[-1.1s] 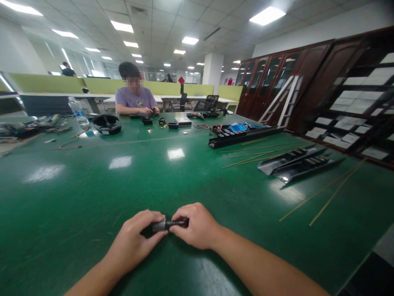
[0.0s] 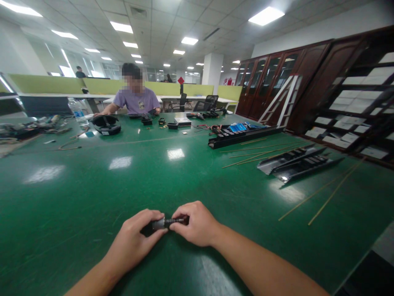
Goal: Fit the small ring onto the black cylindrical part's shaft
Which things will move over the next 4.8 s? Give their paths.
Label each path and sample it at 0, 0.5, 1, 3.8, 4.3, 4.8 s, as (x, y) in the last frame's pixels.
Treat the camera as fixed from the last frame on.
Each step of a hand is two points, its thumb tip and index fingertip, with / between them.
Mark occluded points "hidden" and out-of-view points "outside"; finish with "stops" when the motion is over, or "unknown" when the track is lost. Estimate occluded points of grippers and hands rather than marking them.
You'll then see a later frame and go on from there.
right hand: (172, 227)/(172, 224) (174, 225)/(173, 222) (176, 223)/(176, 219) (168, 240)/(166, 231) (169, 241)/(167, 231) (172, 226)/(169, 218)

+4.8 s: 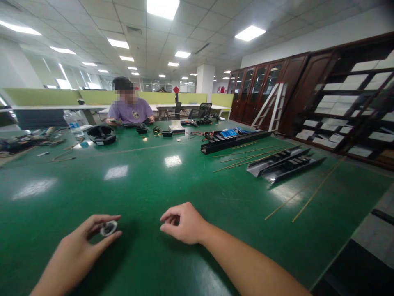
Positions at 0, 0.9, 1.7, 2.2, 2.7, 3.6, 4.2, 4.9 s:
black cylindrical part with shaft: (174, 220) (166, 228) (168, 231) (168, 232) (168, 232) (168, 229) stops
right hand: (162, 230)/(160, 223) (162, 238)/(156, 226) (162, 240)/(158, 235) (161, 240)/(158, 236) (161, 239)/(160, 235) (161, 237)/(161, 233) (163, 235)/(162, 230) (164, 234)/(164, 230)

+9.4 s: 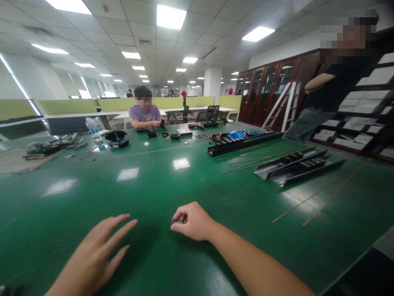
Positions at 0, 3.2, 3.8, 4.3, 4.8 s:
right hand: (172, 229)/(173, 225) (176, 222)/(173, 213) (174, 228)/(170, 213) (173, 230)/(168, 222) (172, 230)/(169, 225)

